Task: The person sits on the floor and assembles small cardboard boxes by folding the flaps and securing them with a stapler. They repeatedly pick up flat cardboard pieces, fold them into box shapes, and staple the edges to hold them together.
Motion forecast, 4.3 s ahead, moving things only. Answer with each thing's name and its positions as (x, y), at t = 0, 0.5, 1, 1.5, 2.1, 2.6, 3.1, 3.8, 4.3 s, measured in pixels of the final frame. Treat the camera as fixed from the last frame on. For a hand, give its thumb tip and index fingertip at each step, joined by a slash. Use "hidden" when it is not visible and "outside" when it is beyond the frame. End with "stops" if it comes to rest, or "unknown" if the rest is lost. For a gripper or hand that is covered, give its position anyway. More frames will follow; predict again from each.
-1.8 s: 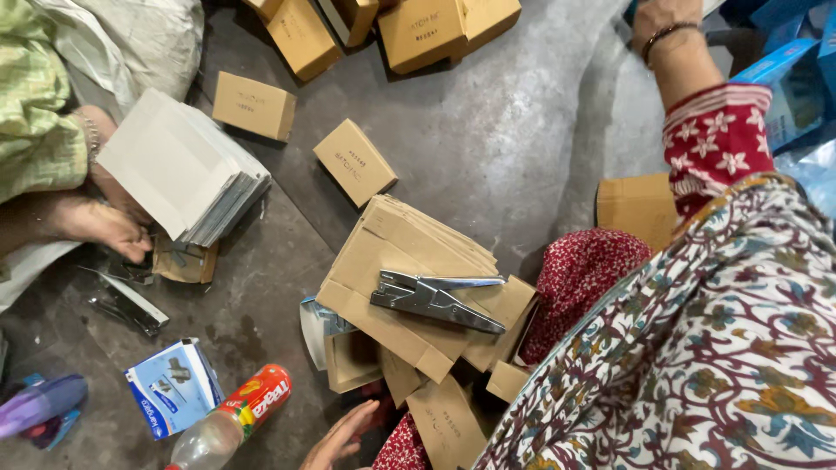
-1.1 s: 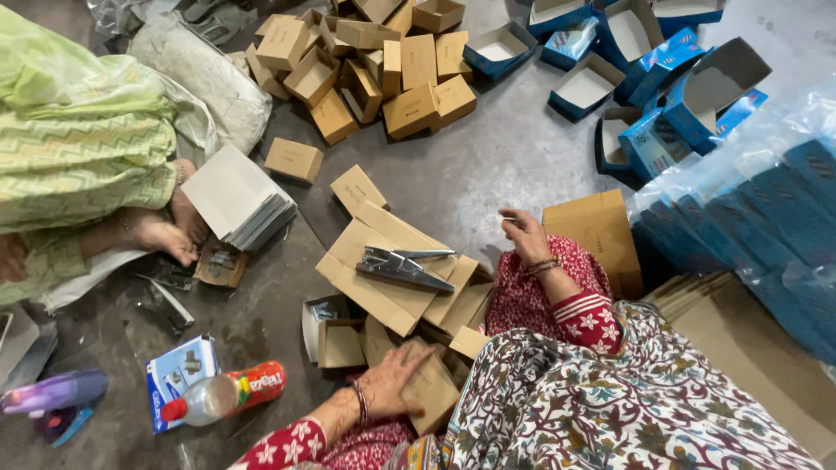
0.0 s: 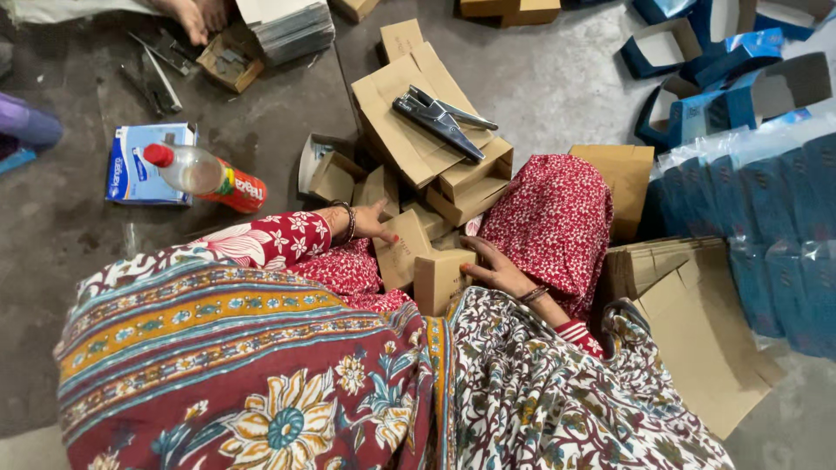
small brown cardboard box: (443, 278) (439, 284) (444, 288) (451, 280) (449, 274) (448, 274) (476, 290) (541, 221) (503, 190)
small brown cardboard box: (379, 192) (374, 200) (365, 201) (375, 207) (364, 206) (363, 204) (356, 195) (350, 207) (439, 243)
left hand: (395, 244)/(383, 199) (397, 228)/(369, 192) (392, 216)/(360, 188) (390, 213)/(356, 188) (387, 201)/(355, 180) (387, 193)/(355, 172) (371, 184)/(340, 167) (396, 175)/(395, 163) (467, 199)/(470, 204)
right hand: (462, 268)/(463, 237) (454, 301)/(446, 239) (462, 313)/(452, 249) (471, 304)/(467, 253) (459, 298)/(456, 253) (455, 258)/(447, 242) (473, 253)/(449, 249) (589, 223)/(581, 207) (494, 268)/(494, 235)

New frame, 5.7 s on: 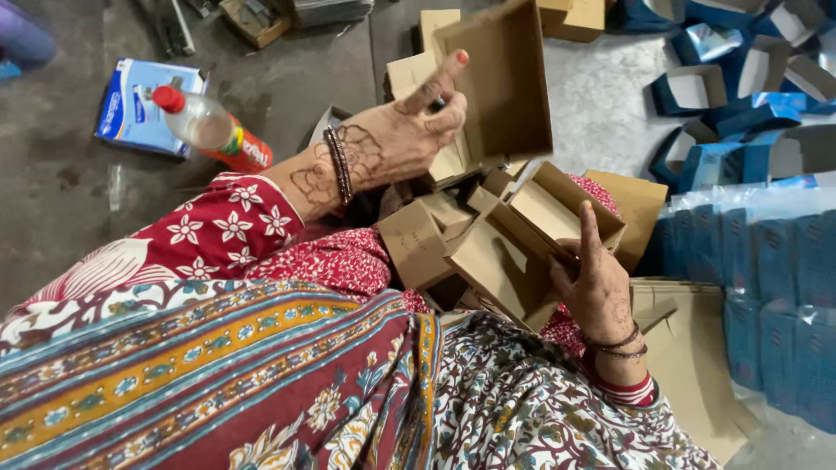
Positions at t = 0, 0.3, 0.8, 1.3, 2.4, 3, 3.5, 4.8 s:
small brown cardboard box: (564, 209) (611, 240) hidden hidden hidden hidden hidden hidden
small brown cardboard box: (503, 268) (511, 279) (572, 145) hidden hidden hidden hidden hidden
small brown cardboard box: (494, 85) (566, 192) (603, 26) hidden hidden hidden hidden hidden
small brown cardboard box: (414, 243) (414, 243) (414, 243) (434, 212) (419, 256) (449, 269) (619, 242) hidden
small brown cardboard box: hidden hidden hidden hidden hidden hidden (475, 257) (441, 266)
left hand: (413, 124)/(420, 120) (476, 204)/(484, 196) (476, 258)/(475, 246) (449, 250)/(454, 237) (404, 253)/(402, 215) (437, 267)/(442, 228) (463, 273)/(483, 246) (411, 282)/(417, 264)
right hand: (555, 265)/(588, 204) (555, 264)/(556, 232) (631, 111)/(636, 85) (569, 54)/outside (449, 294)/(451, 242) (487, 290)/(483, 264) (668, 266)/(672, 246) outside

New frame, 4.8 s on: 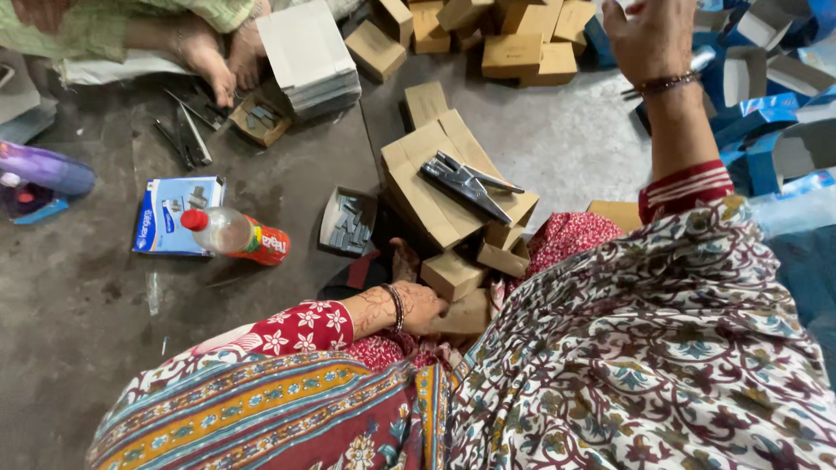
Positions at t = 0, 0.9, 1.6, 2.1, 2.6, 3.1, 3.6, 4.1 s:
flat brown cardboard sheet: (614, 215) (614, 215) (614, 215) (614, 215) (677, 226) (668, 215) (699, 199) outside
left hand: (432, 338)/(436, 318) (435, 340)/(442, 320) (431, 338)/(441, 318) (426, 326)/(432, 306) (431, 308)/(441, 294) (430, 315)/(440, 301) (434, 312)/(445, 300) (434, 301)/(446, 287)
right hand: (611, 11)/outside (494, 271)/(499, 232) unknown

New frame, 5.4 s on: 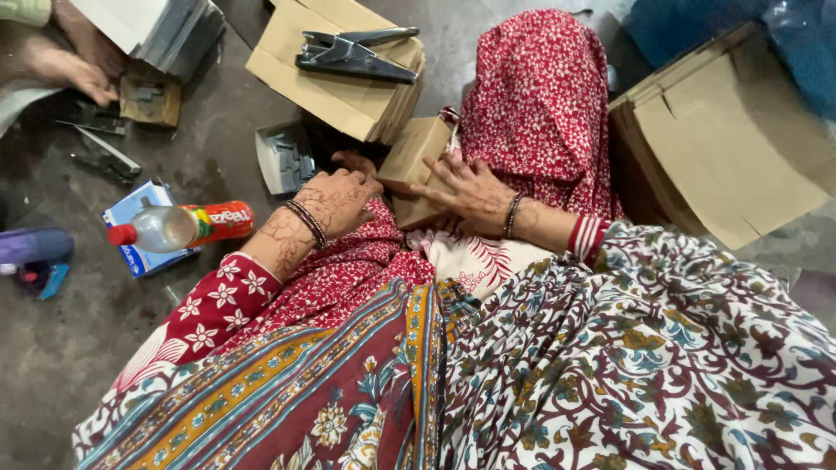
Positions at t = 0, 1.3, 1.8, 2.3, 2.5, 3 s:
small brown cardboard box: (415, 154) (425, 150) outside hidden hidden hidden
small brown cardboard box: (421, 206) (412, 230) hidden hidden hidden hidden
left hand: (370, 217)/(375, 192) (362, 221)/(359, 204) (356, 217)/(359, 198) (321, 176)/(321, 149) (304, 154)/(302, 122) (320, 156)/(325, 112)
right hand: (460, 223)/(414, 187) (446, 197)/(392, 172) (326, 17)/outside (607, 168)/(599, 113) (667, 179)/(689, 120) (629, 150)/(665, 84)

